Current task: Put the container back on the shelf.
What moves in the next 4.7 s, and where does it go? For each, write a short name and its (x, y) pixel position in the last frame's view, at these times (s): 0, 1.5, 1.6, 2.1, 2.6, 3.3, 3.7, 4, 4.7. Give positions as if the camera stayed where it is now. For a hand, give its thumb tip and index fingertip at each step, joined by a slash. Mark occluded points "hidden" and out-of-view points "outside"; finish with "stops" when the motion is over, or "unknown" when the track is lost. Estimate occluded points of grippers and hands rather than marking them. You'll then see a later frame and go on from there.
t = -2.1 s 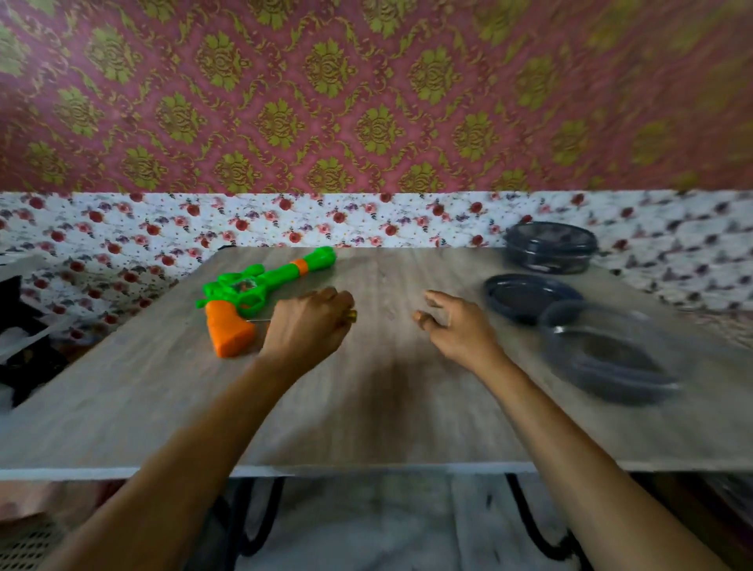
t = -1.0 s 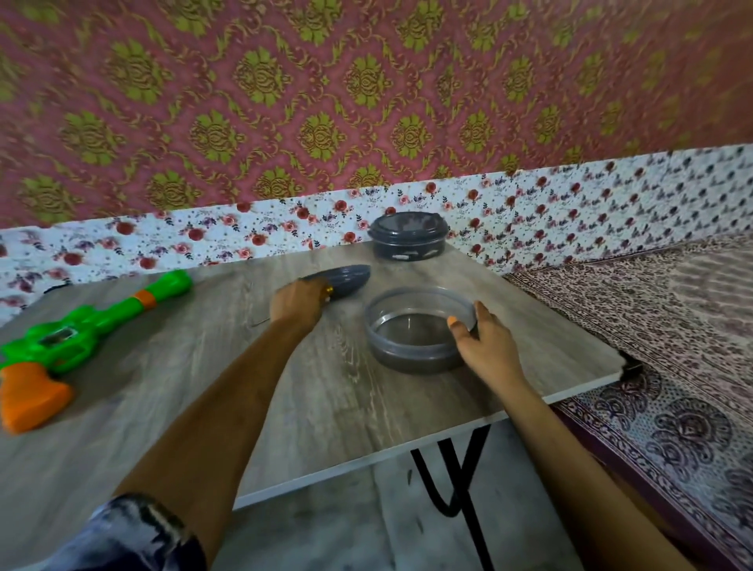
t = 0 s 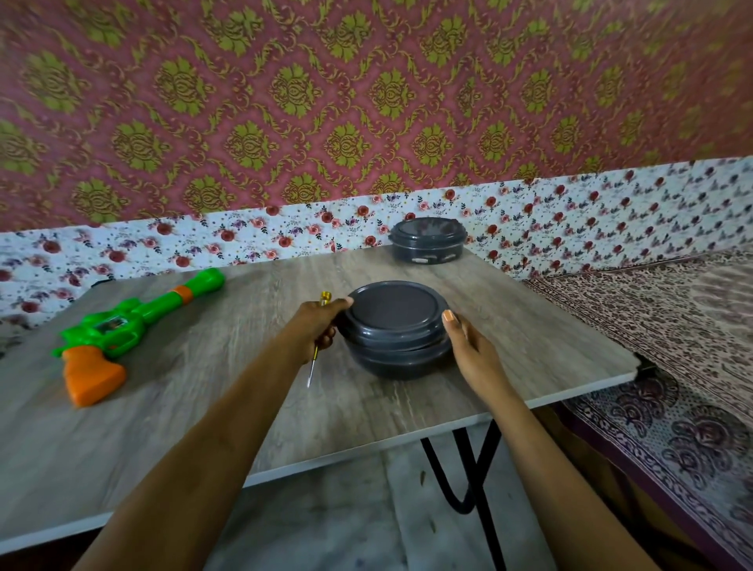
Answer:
yellow-handled screwdriver: (319, 337) (335, 306) (337, 307) (336, 320) (288, 338) (260, 298) (247, 270) (259, 267) (298, 265)
round dark grey lid: (395, 311) (396, 320) (396, 320) (397, 323) (357, 304) (297, 251) (289, 207) (301, 206) (339, 225)
clear round container bowl: (399, 353) (396, 360) (397, 360) (399, 362) (361, 345) (304, 285) (295, 254) (304, 252) (337, 264)
left hand: (350, 299)/(344, 313) (359, 300)/(351, 315) (359, 297)/(347, 318) (368, 312)/(356, 332) (326, 288)/(314, 307) (278, 257)/(278, 271) (261, 227)/(262, 246) (273, 224)/(278, 241) (310, 237)/(308, 247)
right hand: (444, 308)/(444, 313) (432, 312)/(433, 317) (433, 309)/(439, 316) (436, 314)/(435, 326) (395, 295)/(399, 323) (331, 244)/(333, 258) (369, 222)/(370, 238) (397, 223)/(400, 241) (430, 232)/(438, 258)

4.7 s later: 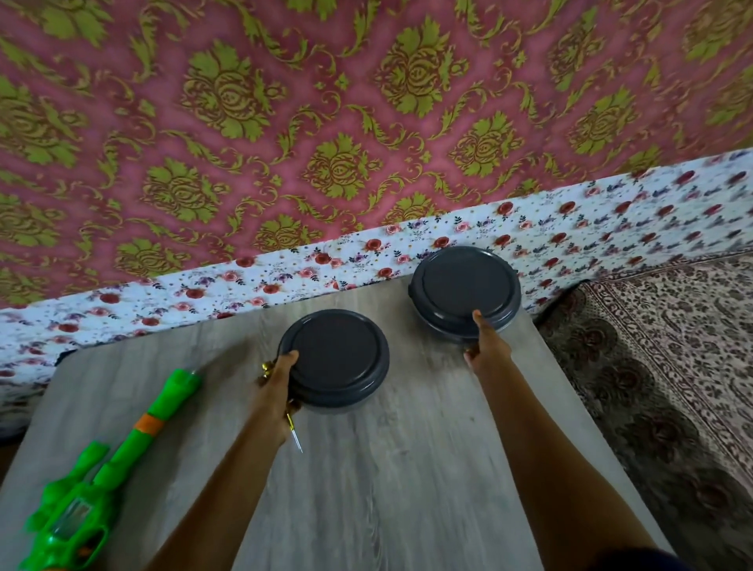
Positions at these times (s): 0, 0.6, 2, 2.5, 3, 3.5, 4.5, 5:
yellow-handled screwdriver: (284, 407) (247, 431) outside outside outside outside outside outside
round dark grey lid: (334, 353) (295, 370) outside outside outside outside outside outside
clear round container bowl: (337, 397) (306, 415) outside outside outside outside outside hidden
larger grey lidded container: (465, 293) (437, 313) outside outside outside outside outside outside
left hand: (297, 352)/(297, 358) (256, 371)/(256, 377) outside outside outside outside outside outside
right hand: (469, 310)/(476, 331) (455, 342)/(463, 350) outside outside outside outside outside outside

